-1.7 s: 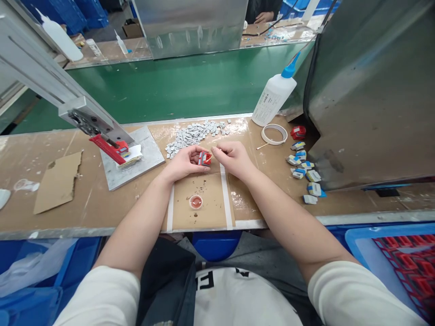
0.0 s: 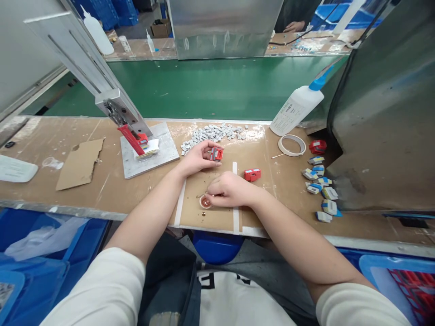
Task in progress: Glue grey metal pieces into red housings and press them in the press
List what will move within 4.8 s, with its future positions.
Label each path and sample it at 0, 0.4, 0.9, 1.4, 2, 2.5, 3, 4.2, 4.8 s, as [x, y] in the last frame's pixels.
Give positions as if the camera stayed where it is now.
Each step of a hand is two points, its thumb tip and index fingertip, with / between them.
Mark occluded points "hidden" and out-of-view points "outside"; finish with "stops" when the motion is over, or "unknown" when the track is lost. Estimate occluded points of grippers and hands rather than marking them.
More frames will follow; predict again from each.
red plastic housing: [214, 154] [217, 158] [218, 159] [215, 152] [216, 147] [213, 147] [200, 137] [205, 145] [117, 186]
thin glue applicator stick: [205, 197] [228, 156] [228, 155] [210, 195] [210, 199] stops
white, blue and yellow plastic part: [313, 188] [313, 188] [313, 188] [313, 188] [313, 179] [284, 170] [221, 142] [210, 144] [109, 193]
left hand: [222, 166]/[221, 150] [224, 170]/[222, 154] [224, 172]/[223, 155] [222, 164]/[219, 148] [224, 157]/[218, 144] [222, 157]/[217, 143] [208, 144]/[208, 132] [218, 154]/[217, 133] [130, 188]/[125, 174]
right hand: [207, 196]/[224, 198] [232, 148]/[249, 163] [229, 150]/[244, 162] [209, 193]/[231, 195] [305, 183]/[310, 177] [281, 170]/[278, 165] [227, 142]/[226, 136] [219, 149]/[216, 138] [123, 131]/[140, 155]

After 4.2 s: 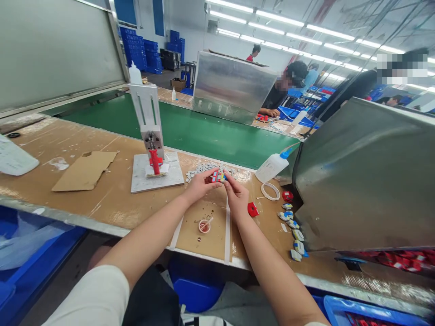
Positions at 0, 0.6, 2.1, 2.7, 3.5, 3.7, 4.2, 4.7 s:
red plastic housing: [213, 177] [132, 196] [157, 165] [157, 164] [156, 165] [156, 164] [156, 162] [158, 159]
red plastic housing: [158, 161] [158, 161] [158, 161] [158, 161] [158, 161] [158, 161] [211, 162] [237, 148]
red press lever handle: [155, 162] [157, 165] [146, 107] [156, 167] [153, 167] [156, 161] stops
white, blue and yellow plastic part: [222, 177] [122, 202] [147, 174] hidden hidden hidden hidden hidden
left hand: [224, 186]/[222, 170] [146, 199]/[140, 186] [162, 170]/[161, 161] [161, 170]/[161, 162] [160, 170]/[162, 162] [159, 171]/[161, 162] [153, 168]/[160, 160] [137, 161]/[138, 156]
right hand: [225, 182]/[222, 174] [158, 154]/[159, 173] [141, 105]/[152, 93] [148, 166]/[147, 165] [165, 174]/[151, 172] [165, 188]/[149, 181] [195, 165]/[200, 162] [250, 209]/[250, 200]

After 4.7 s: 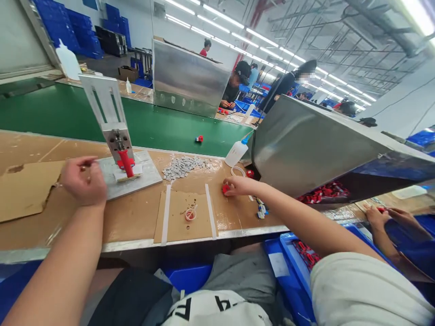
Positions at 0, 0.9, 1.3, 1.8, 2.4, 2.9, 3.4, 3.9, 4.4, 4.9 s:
red plastic housing: [226, 188] [179, 173] [183, 178] [188, 181] [188, 182] [187, 178] [176, 173] [183, 174] stops
thin glue applicator stick: [192, 211] [192, 211] [192, 211] [199, 184] [197, 183] [195, 208] [193, 211] stops
small grey metal piece: hidden hidden hidden hidden hidden hidden hidden [192, 174] [190, 177] [206, 174]
left hand: [104, 167]/[103, 161] [186, 173]/[183, 170] [186, 171]/[184, 177] [192, 175]/[190, 179] [192, 176]/[190, 181] [191, 171]/[187, 178] [177, 163]/[179, 171] [185, 167]/[184, 176] [186, 167]/[186, 176] [185, 166]/[186, 172]
right hand: [225, 192]/[224, 184] [195, 207]/[205, 207] [195, 211]/[206, 211] [207, 179]/[212, 190] [203, 179]/[210, 188] [197, 201]/[209, 203] [187, 176]/[188, 175] [193, 177]/[192, 178] [190, 176]/[188, 178] [203, 172]/[203, 173]

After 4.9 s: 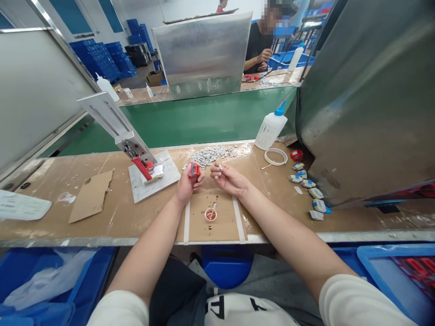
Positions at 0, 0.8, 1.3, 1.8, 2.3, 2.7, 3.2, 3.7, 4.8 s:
small grey metal piece: [220, 168] [204, 171] [202, 172] [202, 173] [205, 173] [205, 172] [204, 172] [203, 173] hidden
left hand: [194, 162]/[199, 168] [202, 168]/[204, 169] unknown
right hand: [215, 166]/[218, 167] [205, 171]/[205, 173] [205, 173]/[203, 175] [205, 174]/[203, 177] [205, 178]/[206, 182] [204, 178]/[206, 182] [204, 178]/[206, 182] [204, 180]/[205, 184] [211, 208]/[226, 209]

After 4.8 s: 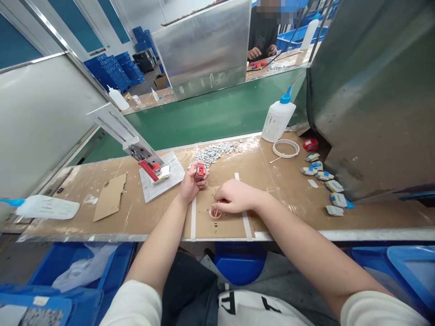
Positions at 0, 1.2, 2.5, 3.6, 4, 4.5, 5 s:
red plastic housing: [200, 171] [210, 175] [214, 179] [211, 175] [206, 171] [205, 171] [196, 174]
thin glue applicator stick: [216, 207] [221, 195] [221, 175] [219, 195] [213, 209] stops
white, blue and yellow plastic part: [309, 171] [309, 171] [309, 171] [309, 171] [309, 171] [293, 173] [222, 163]
left hand: [200, 170]/[203, 166] [218, 184]/[214, 171] [221, 188]/[217, 175] [219, 184]/[213, 171] [216, 178]/[209, 165] [214, 177]/[210, 165] [190, 169]/[204, 171]
right hand: [216, 206]/[231, 206] [220, 186]/[234, 188] [223, 171]/[234, 177] [217, 188]/[231, 191] [230, 175]/[241, 181] [289, 177]/[291, 175] [225, 163]/[221, 160]

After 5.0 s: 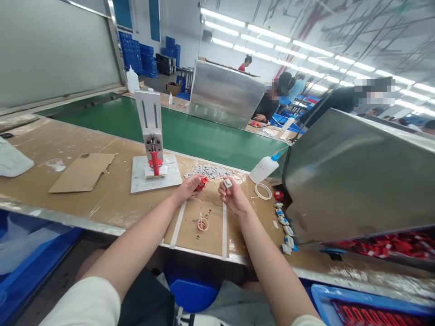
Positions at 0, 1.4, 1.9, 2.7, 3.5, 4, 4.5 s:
red plastic housing: [158, 162] [158, 162] [158, 162] [158, 162] [158, 162] [157, 166] [201, 158]
red plastic housing: [202, 183] [208, 182] [208, 182] [207, 182] [135, 194] [125, 183] [145, 163]
white, blue and yellow plastic part: hidden hidden hidden hidden hidden [154, 174] [196, 159]
white, blue and yellow plastic part: [228, 183] [218, 185] [215, 185] [210, 187] [130, 204] [115, 192] hidden
left hand: [202, 177]/[206, 183] [213, 190]/[211, 175] [209, 191]/[210, 175] [210, 191]/[210, 177] [144, 206]/[142, 192] [136, 191]/[132, 178] [149, 164]/[150, 160]
right hand: [232, 184]/[224, 180] [215, 183]/[208, 176] [212, 185]/[207, 177] [214, 185]/[204, 180] [159, 124]/[144, 133] [150, 174]/[156, 166] [194, 154]/[199, 155]

